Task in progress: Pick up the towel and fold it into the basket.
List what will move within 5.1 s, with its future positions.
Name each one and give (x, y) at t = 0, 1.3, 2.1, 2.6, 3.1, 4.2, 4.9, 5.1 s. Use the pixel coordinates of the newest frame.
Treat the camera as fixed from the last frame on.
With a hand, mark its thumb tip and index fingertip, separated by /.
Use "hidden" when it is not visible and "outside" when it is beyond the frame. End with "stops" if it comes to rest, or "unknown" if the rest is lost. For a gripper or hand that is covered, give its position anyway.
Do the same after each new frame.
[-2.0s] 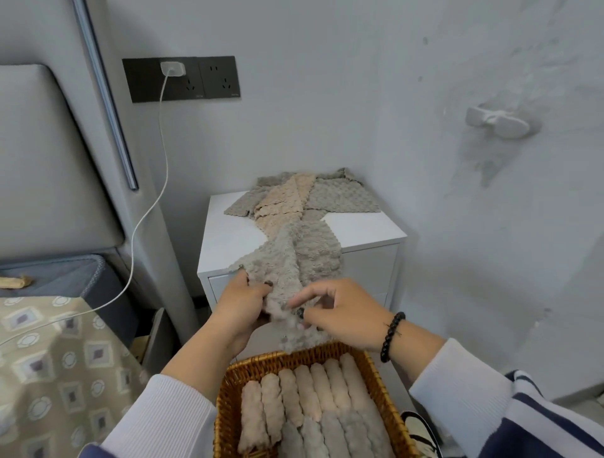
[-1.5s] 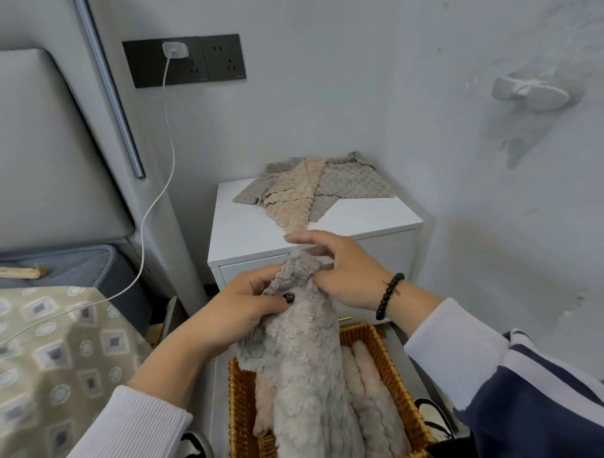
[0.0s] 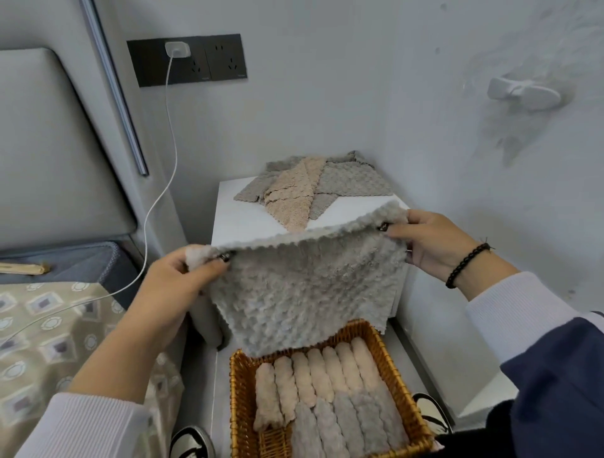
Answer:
gray textured towel: (307, 283) (302, 312) (293, 312) (289, 313) (286, 317) (318, 306) (308, 359) (302, 340)
left hand: (229, 265)/(228, 256) (272, 253)/(287, 260) (273, 246)/(296, 257) (267, 261)/(259, 271) (245, 261)/(247, 272) (275, 262)/(279, 249) (308, 293)/(302, 302) (288, 263)/(284, 277)
right hand: (378, 233)/(377, 222) (299, 243)/(291, 253) (299, 262)/(280, 248) (343, 249)/(329, 224) (324, 262)/(324, 256) (313, 266)/(327, 262) (292, 325)/(302, 289) (295, 322)/(291, 298)

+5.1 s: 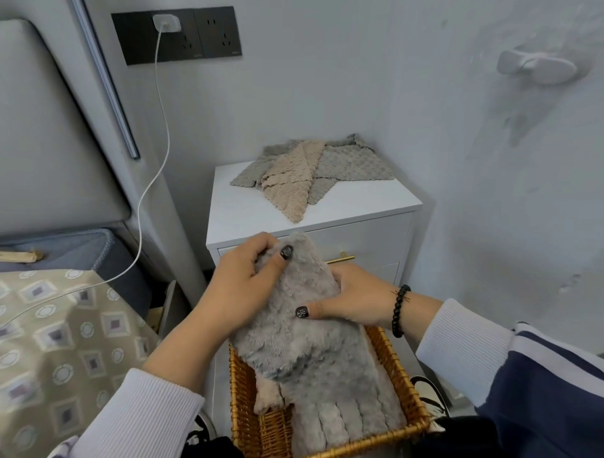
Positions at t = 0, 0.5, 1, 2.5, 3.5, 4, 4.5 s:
gray textured towel: (302, 326) (283, 278) (295, 258) (276, 279) (325, 265) (339, 331) (318, 276)
left hand: (287, 248)/(283, 263) (200, 213)/(206, 232) (216, 219)/(223, 226) (258, 227)/(272, 236) (279, 241)/(283, 236) (325, 274)/(332, 272) (277, 230)/(295, 240)
right hand: (295, 308)/(290, 284) (341, 277)/(344, 275) (368, 215)/(367, 219) (280, 248)/(262, 224) (338, 243)/(336, 234) (331, 304)/(326, 290) (350, 243)/(324, 243)

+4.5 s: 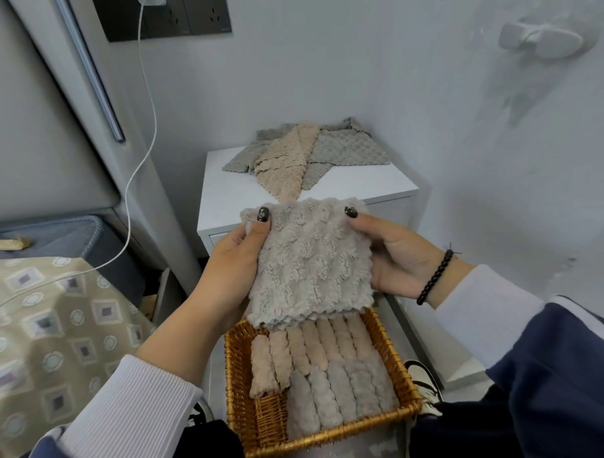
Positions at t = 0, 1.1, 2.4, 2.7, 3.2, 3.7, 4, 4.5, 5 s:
gray textured towel: (309, 262) (266, 244) (237, 338) (245, 368) (262, 383) (275, 384) (271, 376) (271, 375) (281, 378)
left hand: (266, 214)/(286, 225) (235, 264)/(251, 217) (256, 332)/(260, 330) (264, 356)/(264, 360) (274, 378)/(274, 385) (287, 379)/(280, 389) (274, 361)/(248, 357) (264, 359)/(252, 342) (284, 365)/(258, 343)
right hand: (342, 227)/(316, 227) (336, 252)/(302, 224) (256, 351)/(265, 334) (254, 394)/(257, 375) (262, 418)/(273, 405) (278, 412)/(284, 408) (268, 412)/(284, 382) (266, 426)/(264, 418) (267, 430)/(262, 418)

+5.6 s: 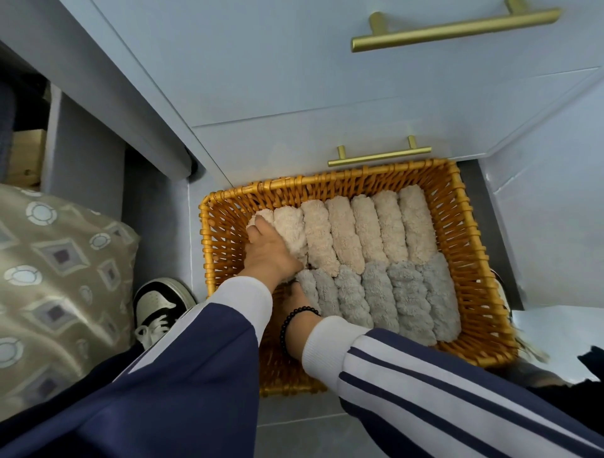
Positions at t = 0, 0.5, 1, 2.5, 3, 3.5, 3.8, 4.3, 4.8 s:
gray textured towel: (307, 295) (302, 300) (308, 362) stops
beige textured towel: outside outside outside outside outside outside outside (326, 11) (306, 90)
left hand: (305, 266)/(257, 214) (290, 233)/(253, 217) (292, 223)/(277, 227) unknown
right hand: (266, 316)/(265, 290) (291, 339)/(279, 319) (339, 313)/(326, 290) outside unknown

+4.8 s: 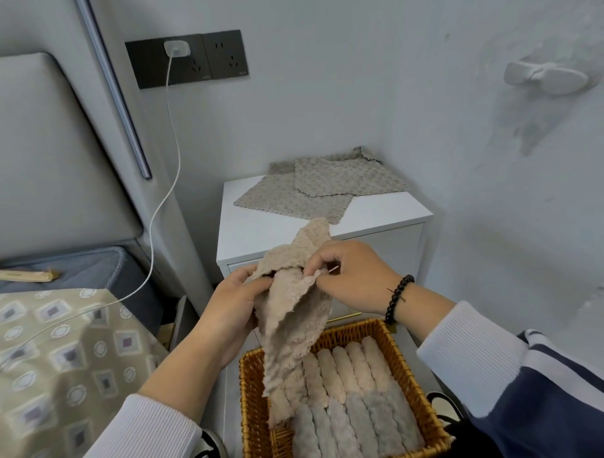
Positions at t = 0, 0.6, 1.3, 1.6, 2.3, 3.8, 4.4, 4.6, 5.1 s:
beige textured towel: (293, 297) (282, 330) (327, 327) (344, 281) (311, 306) (314, 334) (319, 338) (317, 337) (324, 298)
left hand: (275, 279)/(280, 269) (254, 262)/(269, 273) (323, 292)/(320, 289) (295, 309)/(290, 308) (274, 264)/(275, 262) (288, 279)/(311, 275) (323, 305)/(337, 282) (302, 287)/(324, 274) (290, 284)/(307, 282)
right hand: (319, 274)/(303, 281) (358, 339)/(347, 349) (354, 237)/(368, 255) (386, 206)/(399, 222) (344, 227)/(364, 257) (314, 265)/(308, 256) (315, 269)/(329, 275) (328, 259)/(348, 277) (347, 267)/(354, 254)

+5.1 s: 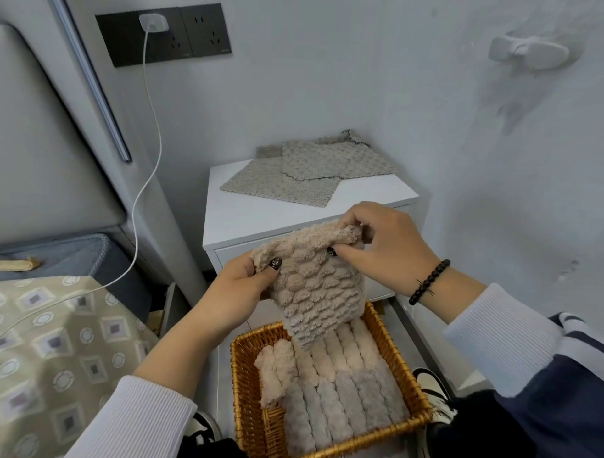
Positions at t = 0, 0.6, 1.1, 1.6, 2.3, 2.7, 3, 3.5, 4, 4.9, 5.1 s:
beige textured towel: (313, 281) (299, 293) (314, 299) (319, 301) (311, 283) (303, 275) (299, 271) (291, 276) (288, 280) (296, 271) (301, 274)
left hand: (276, 265)/(293, 263) (251, 238)/(270, 232) (302, 282)/(306, 269) (288, 269)/(296, 245) (278, 276)/(288, 262) (272, 264)/(290, 257) (268, 256)/(286, 246) (261, 254)/(274, 246) (256, 257)/(269, 245) (236, 235)/(281, 257) (269, 267)/(287, 269)
right hand: (331, 246)/(338, 233) (299, 267)/(306, 265) (324, 241)/(326, 245) (336, 257)/(327, 254) (354, 260)/(339, 258) (333, 232)/(324, 231) (326, 234)/(322, 254) (321, 241)/(307, 241) (320, 250)/(304, 238) (311, 258)/(308, 247) (315, 258)/(309, 246)

